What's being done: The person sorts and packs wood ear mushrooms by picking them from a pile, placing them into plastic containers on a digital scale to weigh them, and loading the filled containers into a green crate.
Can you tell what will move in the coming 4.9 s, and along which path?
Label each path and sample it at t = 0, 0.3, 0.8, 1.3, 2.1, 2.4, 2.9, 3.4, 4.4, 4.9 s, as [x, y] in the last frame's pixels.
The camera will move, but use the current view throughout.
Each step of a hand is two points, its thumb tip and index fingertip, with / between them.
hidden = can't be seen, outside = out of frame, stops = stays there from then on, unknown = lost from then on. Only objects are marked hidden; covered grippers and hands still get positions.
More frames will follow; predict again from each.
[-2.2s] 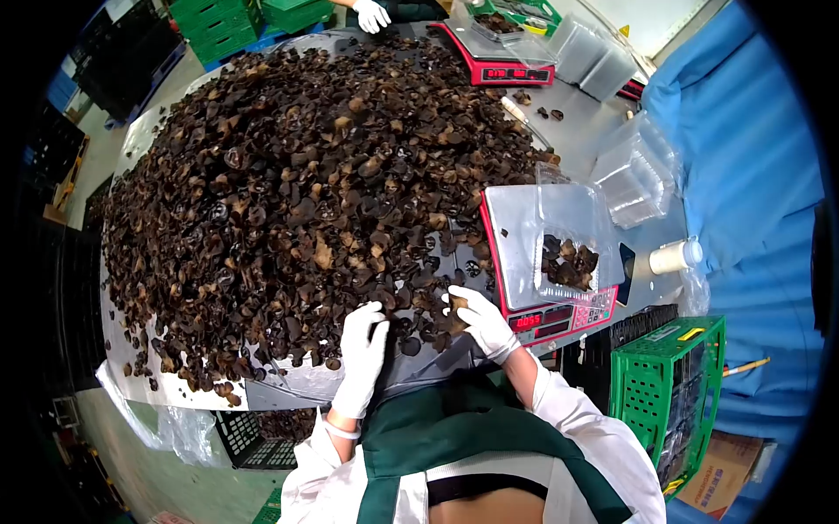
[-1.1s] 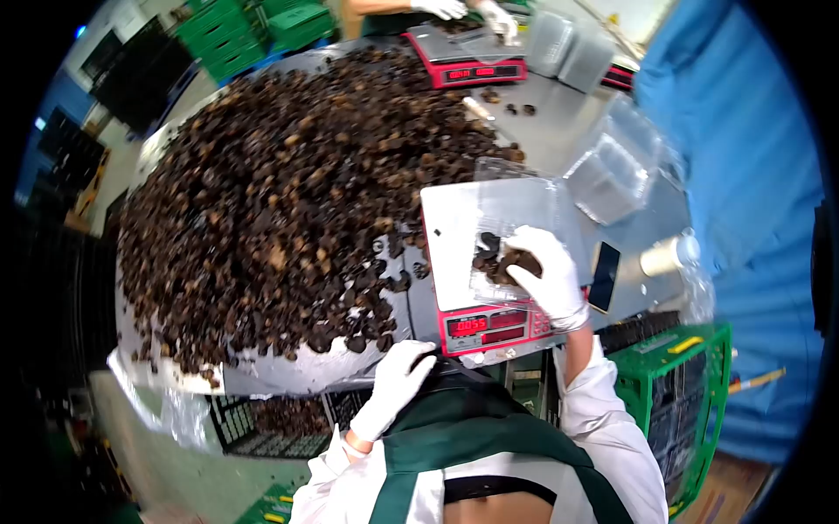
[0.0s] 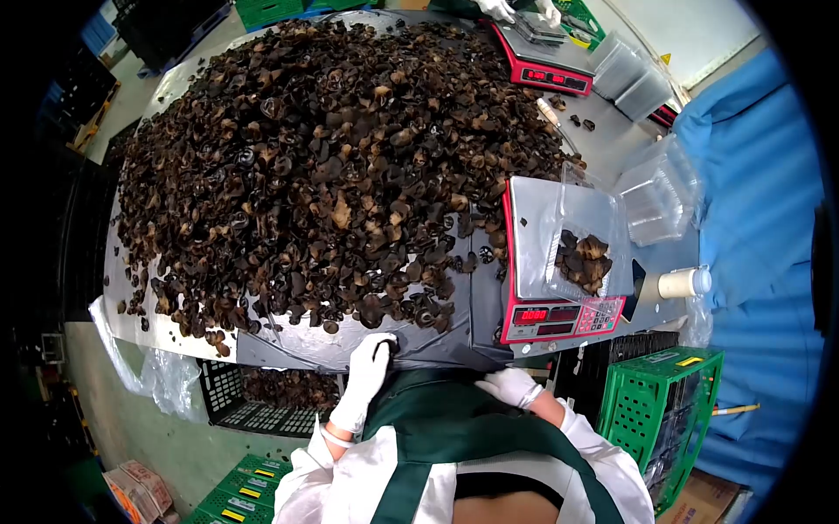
handful of wood ear mushrooms: hidden hidden hidden hidden [420, 318] [398, 326] [387, 325] [458, 301] [631, 241] [620, 241]
left hand: [386, 345]/[390, 338] [359, 320]/[353, 306] [366, 351]/[361, 329] [375, 333]/[371, 308] [377, 344]/[378, 322] [368, 343]/[367, 328] [345, 320]/[348, 309] [375, 302]/[392, 295] [620, 244]/[626, 228] [618, 254]/[615, 236]
right hand: [478, 388]/[488, 389] [450, 331]/[449, 328] [412, 305]/[417, 302] [390, 293]/[391, 265] [420, 363]/[434, 306] [397, 343]/[389, 306] [412, 333]/[397, 316] [473, 279]/[451, 275] [636, 226]/[621, 211] [631, 223]/[614, 206]

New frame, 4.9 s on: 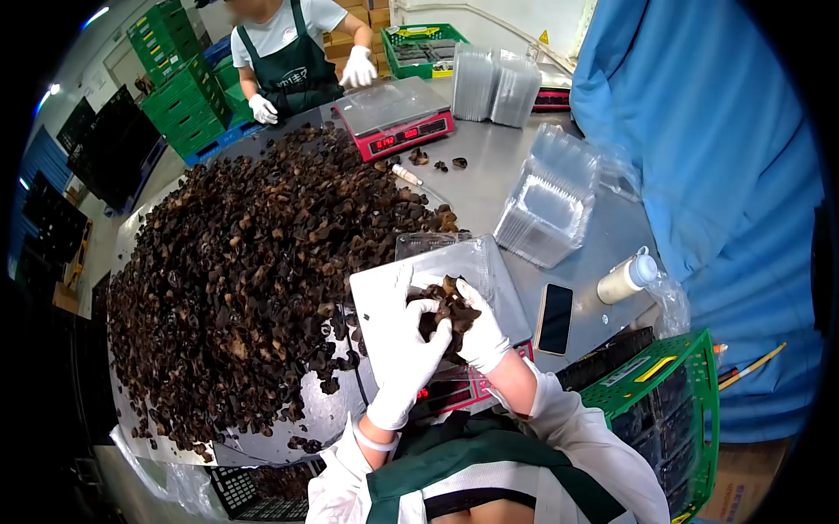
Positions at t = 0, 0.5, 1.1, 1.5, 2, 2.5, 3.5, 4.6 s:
handful of wood ear mushrooms: [446, 309] [433, 328] hidden hidden hidden hidden hidden hidden
left hand: [445, 325]/[434, 308] [381, 332]/[386, 323] [238, 441]/[241, 435] [269, 457]/[264, 450] [284, 450]/[279, 444] [284, 443]/[281, 434] [284, 431]/[279, 421] [293, 427]/[288, 415]
right hand: [461, 280]/[425, 275] [448, 308]/[438, 293] [474, 342]/[455, 321] [330, 438]/[326, 428] [295, 415]/[291, 405] [309, 405]/[297, 398] [299, 386]/[289, 373] [319, 356]/[311, 359]

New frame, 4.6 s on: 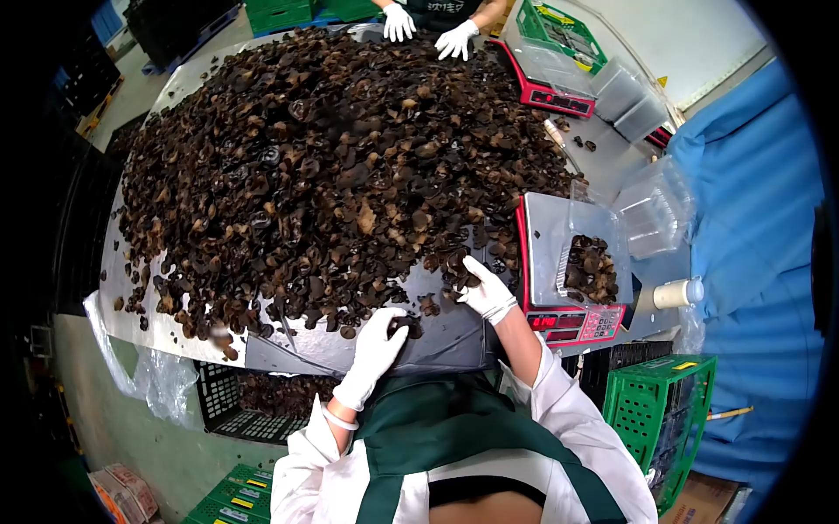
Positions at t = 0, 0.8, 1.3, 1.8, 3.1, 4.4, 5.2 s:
handful of wood ear mushrooms: [459, 275] [457, 300] [557, 290] [609, 269] [599, 268] hidden hidden
small clump of wood ear mushrooms: hidden hidden hidden hidden [550, 274] [430, 312] [500, 293]
left hand: [405, 331]/[402, 316] [422, 305]/[434, 292] [547, 303]/[547, 278] [599, 262]/[599, 244] [550, 279]/[555, 267] [421, 312]/[420, 307] [502, 285]/[500, 288]
right hand: [466, 257]/[455, 258] [483, 287]/[464, 278] [558, 293]/[564, 271] [611, 299]/[632, 260] [619, 273]/[622, 269] [598, 322]/[603, 297] [618, 297]/[644, 298]

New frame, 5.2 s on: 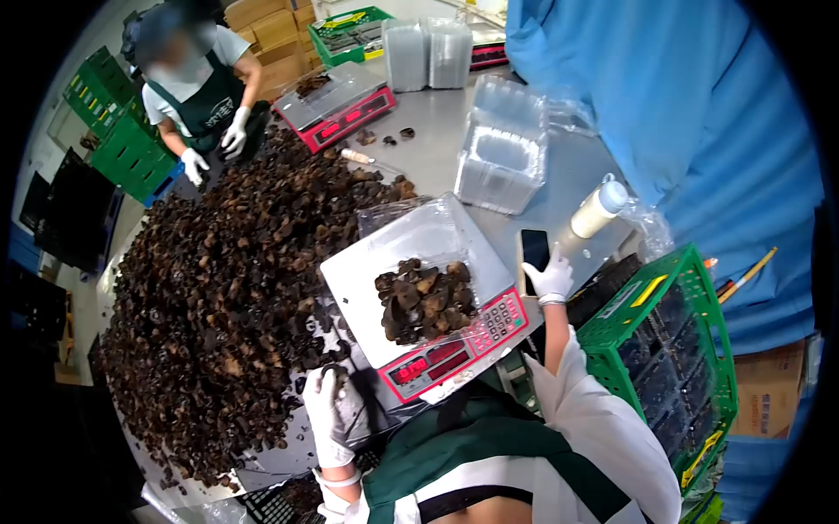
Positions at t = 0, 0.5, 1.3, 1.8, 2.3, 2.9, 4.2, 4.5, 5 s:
small clump of wood ear mushrooms: [336, 377] [370, 363] [349, 365] [355, 358] [353, 359] [351, 361] [342, 369] [352, 348] [411, 318]
left hand: [330, 371]/[335, 372] [353, 355]/[360, 351] [332, 367]/[332, 357] [342, 361]/[343, 348] [338, 360]/[338, 350] [338, 360]/[337, 349] [327, 372]/[327, 361] [352, 344]/[354, 343] [424, 325]/[412, 302]
right hand: [522, 266]/[557, 243] [520, 279]/[542, 246] [517, 287]/[538, 258] [516, 289]/[542, 255] [515, 289]/[539, 257] [517, 288]/[538, 260] [521, 290]/[538, 260] [519, 286]/[543, 255] [516, 282]/[541, 251]

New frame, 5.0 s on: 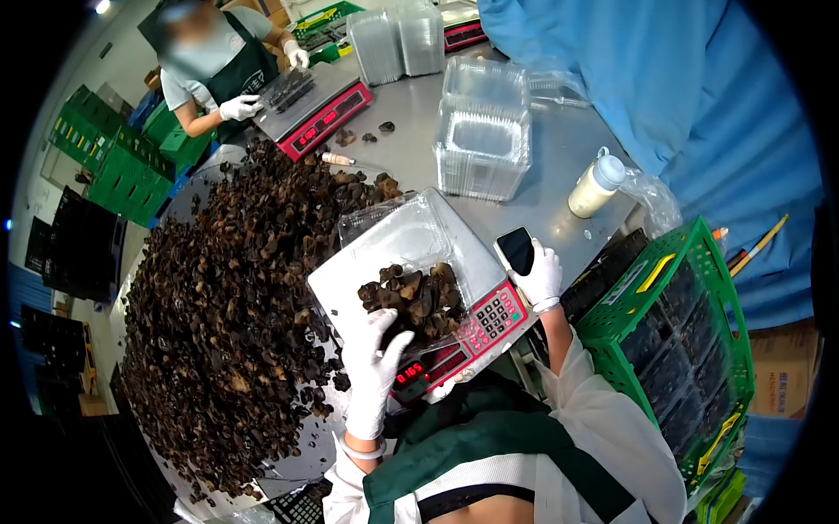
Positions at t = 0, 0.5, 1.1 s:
small clump of wood ear mushrooms: [393, 330] [411, 288] [400, 279]
left hand: [408, 335]/[392, 314] [411, 304]/[399, 272] [400, 291]/[388, 264]
right hand: [512, 273]/[536, 238] [517, 279]/[546, 245] [537, 249]/[544, 245]

